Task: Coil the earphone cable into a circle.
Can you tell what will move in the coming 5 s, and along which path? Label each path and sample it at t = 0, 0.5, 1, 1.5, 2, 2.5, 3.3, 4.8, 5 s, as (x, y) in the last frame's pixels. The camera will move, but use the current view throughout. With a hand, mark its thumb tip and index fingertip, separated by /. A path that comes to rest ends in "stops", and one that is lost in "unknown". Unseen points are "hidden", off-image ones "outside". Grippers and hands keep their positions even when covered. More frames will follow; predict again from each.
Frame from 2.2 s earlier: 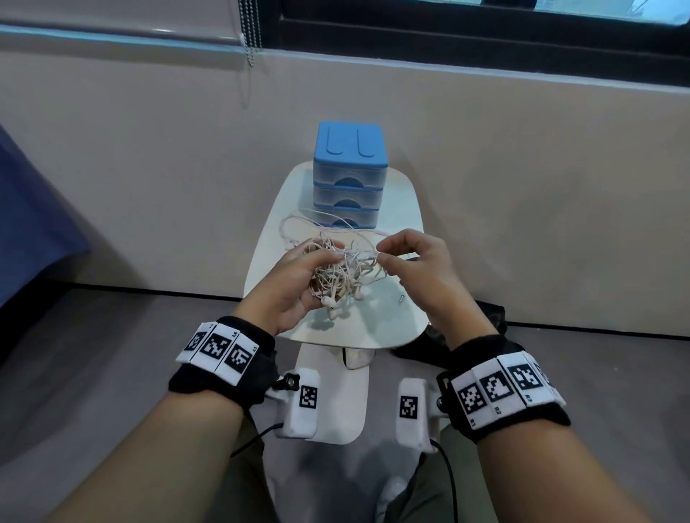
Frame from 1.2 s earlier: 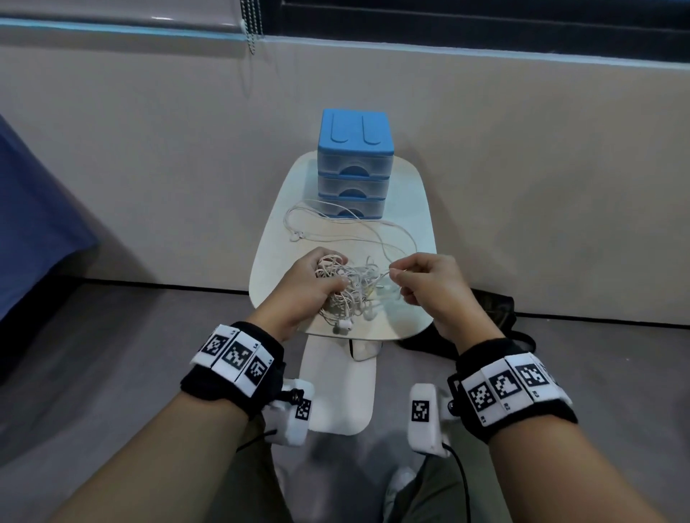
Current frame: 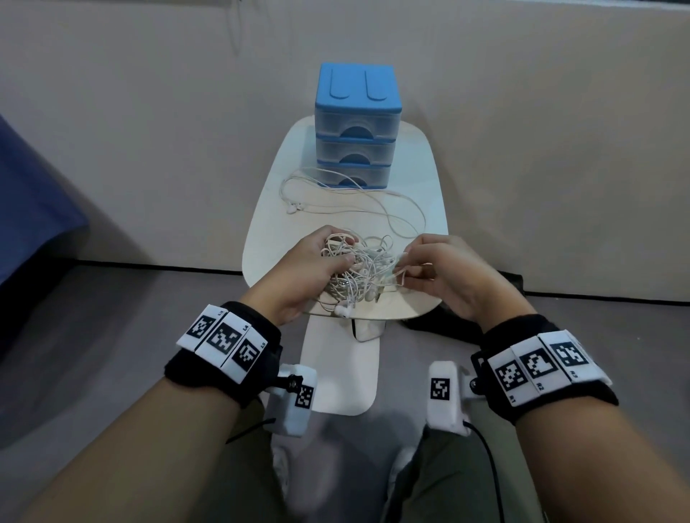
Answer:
tangled white earphone cables: (359, 271) (360, 270) (356, 272) (353, 272) (352, 276) (361, 273) (346, 278) (359, 233) (354, 231)
left hand: (351, 259)/(356, 246) (349, 261)/(357, 246) (347, 261)/(356, 247) (346, 253)/(355, 240) (338, 254)/(349, 233) (343, 281)/(345, 232) (339, 267)/(333, 230) (357, 215)/(361, 186) (341, 206)/(338, 203)
right hand: (404, 266)/(407, 260) (415, 236)/(415, 250) (424, 252)/(438, 249) (392, 275)/(409, 270) (383, 304)/(390, 300) (389, 291)/(394, 294) (338, 266)/(333, 263) (359, 138)/(359, 147) (380, 134)/(375, 146)

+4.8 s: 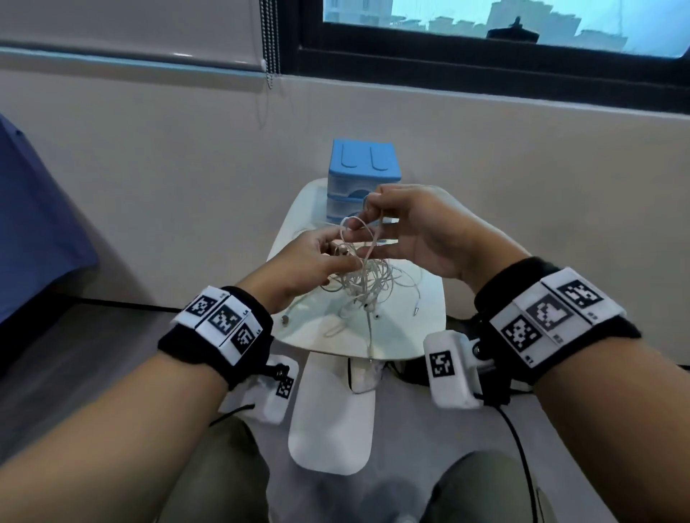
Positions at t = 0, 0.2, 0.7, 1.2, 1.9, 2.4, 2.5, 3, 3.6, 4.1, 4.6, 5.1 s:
tangled white earphone cables: (364, 280) (360, 279) (357, 268) (363, 301) (350, 301) (347, 309) (349, 307) (352, 303) (358, 290) (358, 295) (364, 300) (367, 302)
left hand: (363, 265)/(367, 241) (349, 257)/(346, 254) (333, 257)/(343, 250) (349, 287)/(353, 265) (322, 245)/(331, 230) (328, 277)/(340, 275) (328, 274)/(339, 280) (349, 261)/(354, 257) (341, 240)/(350, 241) (363, 231)/(363, 207) (371, 263)/(374, 244) (352, 288)/(358, 285)
right hand: (368, 204)/(368, 210) (385, 201)/(380, 209) (440, 188)/(453, 215) (394, 294)/(402, 308) (389, 290)/(393, 298) (366, 288)/(370, 296) (366, 287)/(371, 295) (379, 240)/(376, 227) (394, 225)/(389, 234) (391, 213)/(392, 221) (384, 175)/(377, 193) (449, 123)/(426, 122)

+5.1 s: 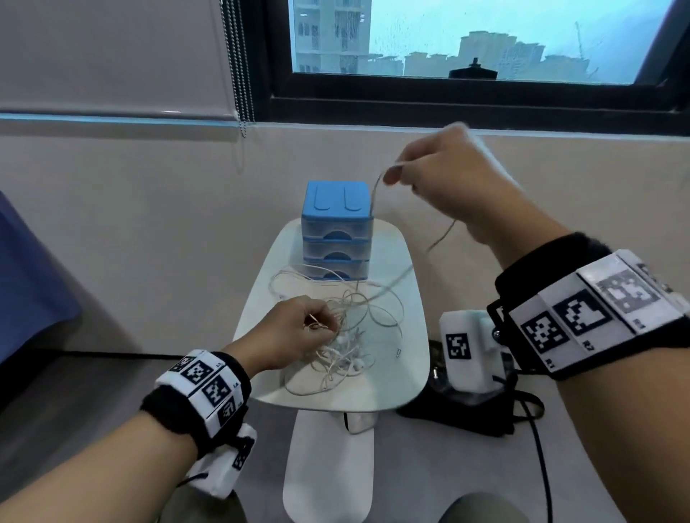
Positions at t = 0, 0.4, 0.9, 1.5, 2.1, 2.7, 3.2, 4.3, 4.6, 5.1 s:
tangled white earphone cables: (341, 353) (343, 349) (328, 349) (353, 342) (363, 321) (344, 329) (345, 337) (326, 322) (321, 319) (314, 316)
left hand: (329, 335)/(335, 331) (325, 348)/(344, 301) (321, 314)/(323, 323) (352, 301)/(358, 303) (329, 279)/(337, 290) (300, 313)/(308, 311) (359, 295)/(361, 298) (350, 258)/(343, 267) (341, 267)/(339, 274) (324, 264)/(317, 274)
right hand: (405, 171)/(383, 171) (449, 191)/(426, 203) (410, 280)/(390, 254) (355, 307)/(360, 308) (394, 308)/(398, 316) (416, 220)/(421, 225) (393, 139)/(387, 134) (372, 162)/(371, 191) (461, 72)/(443, 98) (467, 95)/(487, 120)

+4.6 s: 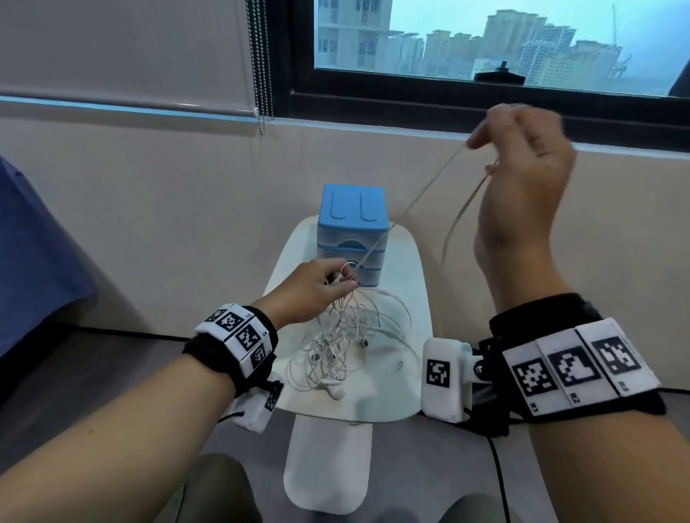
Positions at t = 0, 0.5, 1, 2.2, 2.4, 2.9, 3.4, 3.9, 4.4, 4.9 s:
tangled white earphone cables: (336, 340) (329, 335) (334, 344) (336, 358) (336, 358) (334, 360) (335, 358) (337, 359) (342, 359) (349, 354)
left hand: (355, 282)/(353, 289) (339, 277)/(332, 286) (353, 266)/(346, 283) (348, 339)/(345, 326) (346, 333)/(343, 323) (348, 309)/(352, 312) (356, 311)/(349, 318) (365, 316)/(358, 318) (375, 319)/(376, 323) (370, 291)/(368, 298)
right hand: (494, 114)/(474, 142) (498, 136)/(516, 167) (346, 237)/(360, 218) (417, 329)/(416, 311) (379, 330)/(378, 322) (379, 331)/(382, 332) (378, 327)/(383, 328) (378, 329)/(384, 329) (377, 327)/(383, 324) (376, 320)/(376, 325)

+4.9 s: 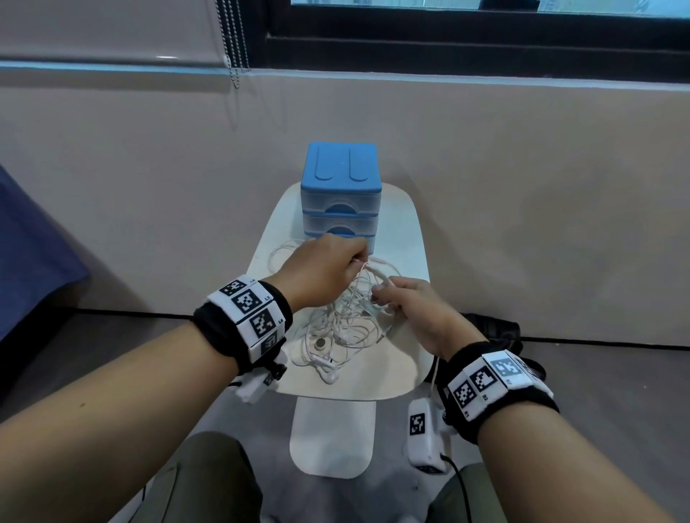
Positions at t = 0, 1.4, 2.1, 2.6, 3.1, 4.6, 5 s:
tangled white earphone cables: (340, 329) (327, 319) (328, 327) (331, 322) (323, 322) (340, 319) (339, 318)
left hand: (361, 260)/(359, 268) (378, 247)/(378, 264) (391, 273)/(388, 287) (372, 258)/(366, 272) (375, 262)/(356, 272) (330, 307)/(342, 289) (357, 266)/(357, 269)
right hand: (369, 291)/(370, 297) (342, 188)/(346, 200) (369, 125)/(356, 155) (376, 242)/(389, 266) (420, 117)/(413, 157) (392, 256)/(391, 265) (401, 256)/(393, 256)

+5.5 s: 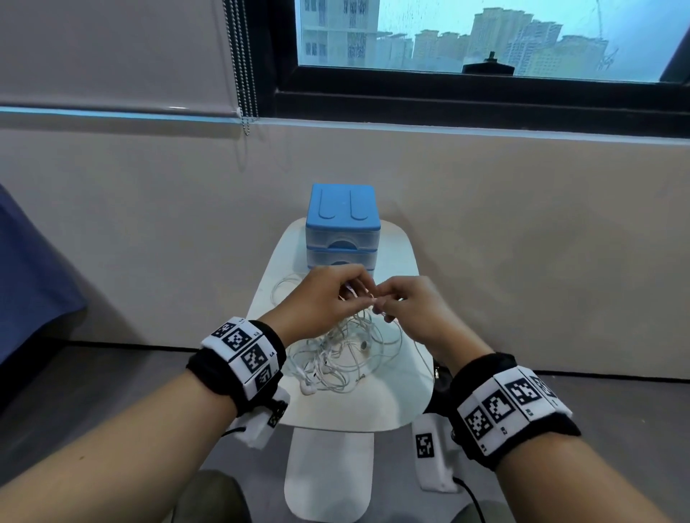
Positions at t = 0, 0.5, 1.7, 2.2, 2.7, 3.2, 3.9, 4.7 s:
left hand: (372, 302)/(373, 294) (361, 304)/(368, 284) (384, 300)/(384, 312) (354, 232)/(359, 253) (350, 239)/(355, 253) (382, 264)/(374, 249) (357, 258)/(356, 287) (363, 291)/(359, 268)
right hand: (378, 303)/(371, 300) (363, 299)/(372, 308) (368, 157)/(369, 178) (360, 304)/(361, 313) (368, 268)/(375, 274) (383, 198)/(371, 232) (434, 246)/(437, 271) (374, 275)/(369, 293)

